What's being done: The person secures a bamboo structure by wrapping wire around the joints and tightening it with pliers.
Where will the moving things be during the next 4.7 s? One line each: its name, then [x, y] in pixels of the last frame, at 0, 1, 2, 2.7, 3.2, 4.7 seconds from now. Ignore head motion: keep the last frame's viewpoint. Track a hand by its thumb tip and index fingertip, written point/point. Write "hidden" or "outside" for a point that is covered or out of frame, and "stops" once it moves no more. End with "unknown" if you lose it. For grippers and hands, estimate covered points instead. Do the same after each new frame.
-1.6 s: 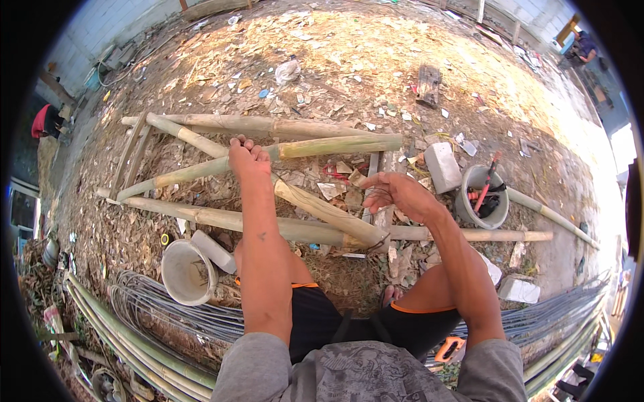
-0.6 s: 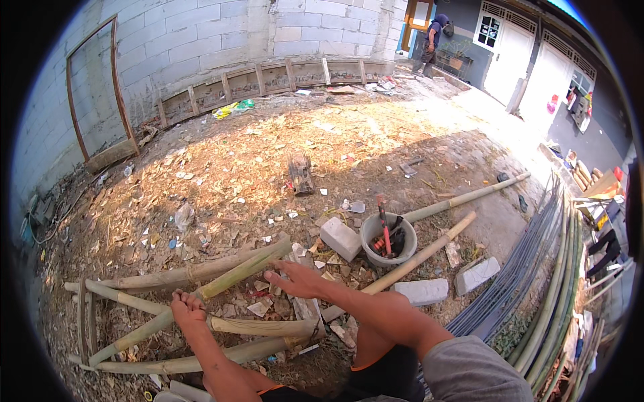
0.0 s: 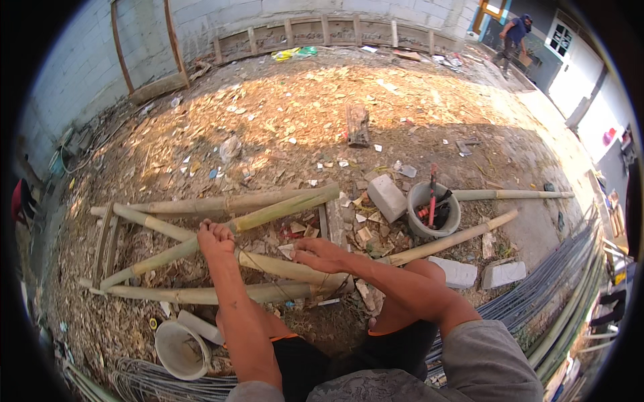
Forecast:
dark tie wire: [252, 260] [249, 242] [243, 260] [208, 261] [217, 260] [225, 248]
left hand: [199, 222]/[206, 222] [187, 217]/[200, 220] [155, 241]/[172, 250] [147, 242]/[163, 249] [143, 241]/[159, 247] [175, 216]/[183, 215]
right hand: [293, 259]/[296, 253] [295, 255]/[292, 242] [288, 284]/[293, 280] [285, 277]/[300, 289] [292, 268]/[306, 275] [271, 297]/[297, 310]

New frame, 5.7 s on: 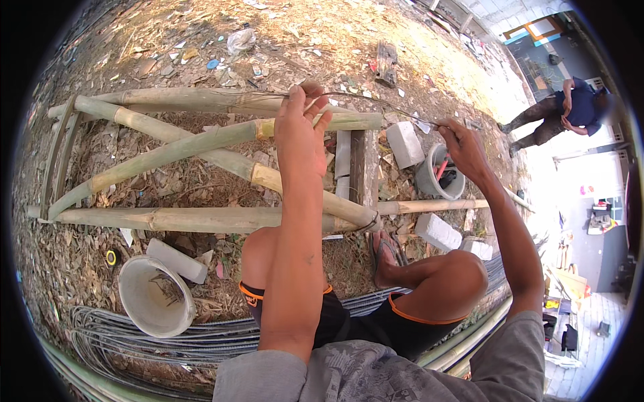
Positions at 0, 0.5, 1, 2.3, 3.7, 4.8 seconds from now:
dark tie wire: [352, 95] [418, 117] [430, 194] [370, 118] hidden [372, 119]
left hand: [292, 87]/[311, 87] [347, 113]/[345, 115] [371, 170]/[349, 166] [378, 175]/[358, 168] [304, 150]/[300, 148] [368, 131]/[363, 129]
right hand: [440, 132]/[437, 129] [457, 175]/[454, 170] [448, 212]/[445, 207] [389, 115]/[382, 114] [364, 107]/[366, 109] [385, 119]/[376, 120]

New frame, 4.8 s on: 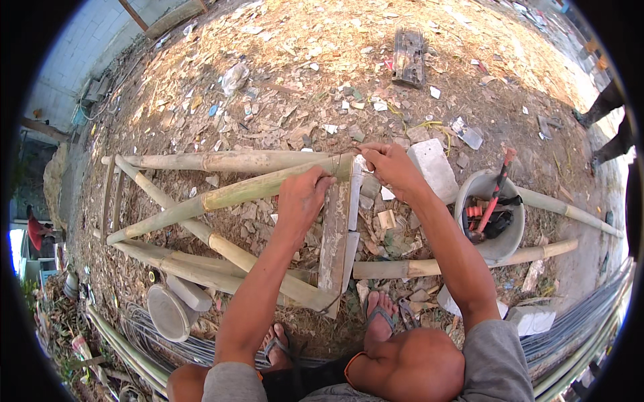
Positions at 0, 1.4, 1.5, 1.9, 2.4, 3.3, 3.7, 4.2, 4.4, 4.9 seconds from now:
dark tie wire: [339, 158] [346, 169] [345, 167] [338, 168] [349, 157] [346, 154] [347, 156] [345, 160] stops
left hand: [330, 180]/[323, 178] [340, 166]/[336, 164] [339, 165]/[336, 162] [335, 173]/[338, 162] [348, 165]/[345, 161] [341, 160]/[335, 162] [353, 163]/[348, 162] [342, 170]/[339, 167] [338, 171]/[335, 161] [330, 158]/[327, 152]
right hand: [362, 154]/[355, 155] [349, 180]/[346, 171] [347, 178]/[345, 169] [336, 181]/[331, 184] [361, 145]/[363, 146] [356, 146]/[359, 149] [355, 150]/[356, 152] [361, 150]/[362, 154] [358, 153]/[353, 154] [361, 160]/[359, 157]

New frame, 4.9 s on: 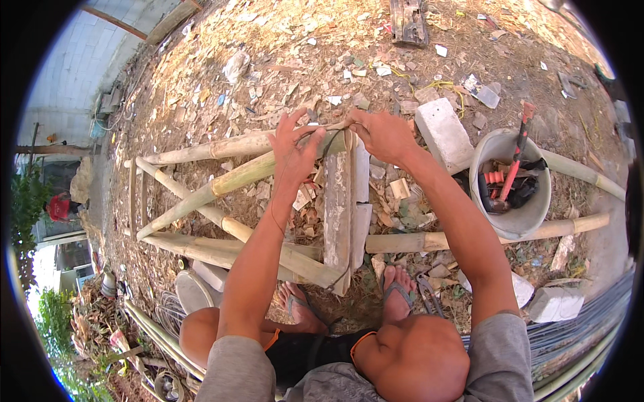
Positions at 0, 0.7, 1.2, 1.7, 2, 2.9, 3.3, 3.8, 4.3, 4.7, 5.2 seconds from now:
dark tie wire: [337, 132] [353, 125] [343, 133] [348, 126] [332, 138] [332, 138] [332, 138] [332, 138] [332, 138] [327, 135] [342, 134]
long-handled pliers: [429, 297] [429, 297] [429, 297] [429, 297] [429, 297] [429, 297] [440, 291] [421, 201] [374, 110] [366, 113] [390, 138]
left hand: [323, 131]/[320, 125] [337, 105]/[329, 103] [228, 155]/[224, 149] [215, 166]/[216, 159] [217, 175]/[217, 165] [231, 169]/[228, 156] [305, 163]/[295, 133] [339, 151]/[325, 124] [342, 147]/[331, 132] stops
right hand: [355, 129]/[355, 126] [376, 133]/[362, 121] [356, 127]/[349, 124] [352, 122]/[365, 122] [335, 202]/[339, 162] [429, 313]/[441, 294] [443, 313]/[446, 299] [464, 233]/[443, 194] [413, 100]/[365, 85] [394, 84]/[379, 72] [397, 154]/[428, 154]

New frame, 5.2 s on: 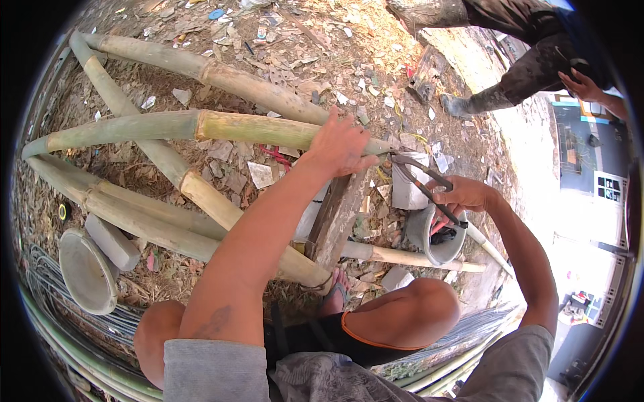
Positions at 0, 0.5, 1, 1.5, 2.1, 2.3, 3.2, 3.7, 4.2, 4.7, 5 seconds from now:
dark tie wire: [387, 153] [390, 152] [387, 153] [390, 155] [383, 153] [377, 147] [373, 147] [367, 150] [373, 147] [386, 147] [381, 147]
long-handled pliers: [423, 179] [424, 166] [417, 170] [425, 173] [417, 167] [409, 163] [404, 165] [401, 166] [408, 161] [422, 161] [420, 156]
left hand: [379, 162]/[362, 137] [368, 162]/[359, 136] [371, 163]/[360, 133] [374, 164]/[361, 136] [368, 166]/[361, 134] [363, 163]/[358, 131] [354, 159]/[354, 125] [360, 162]/[361, 130] [366, 128]/[364, 111] [369, 197]/[345, 180] [359, 196]/[342, 175]
right hand: [433, 197]/[432, 200] [451, 183]/[453, 155] [434, 190]/[446, 185] [436, 189]/[440, 198] [433, 177]/[434, 182] [429, 177]/[424, 175] [419, 187]/[418, 185] [426, 202]/[423, 189] [428, 186]/[430, 161] [435, 178]/[440, 155] [442, 172]/[443, 150]

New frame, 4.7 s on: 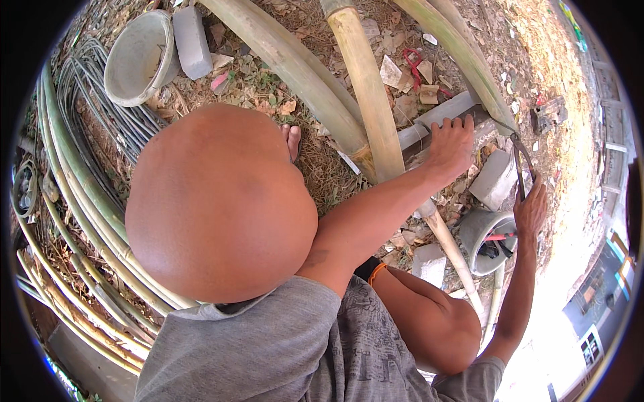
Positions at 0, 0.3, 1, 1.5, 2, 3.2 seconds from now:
long-handled pliers: [523, 164] [526, 158] [521, 159] [516, 159] [513, 156] [511, 164]
right hand: [523, 187]/[541, 170] [533, 186]/[546, 167] [533, 187]/[543, 172] [527, 188]/[539, 169] [523, 180]/[530, 178] [508, 200]/[506, 197]

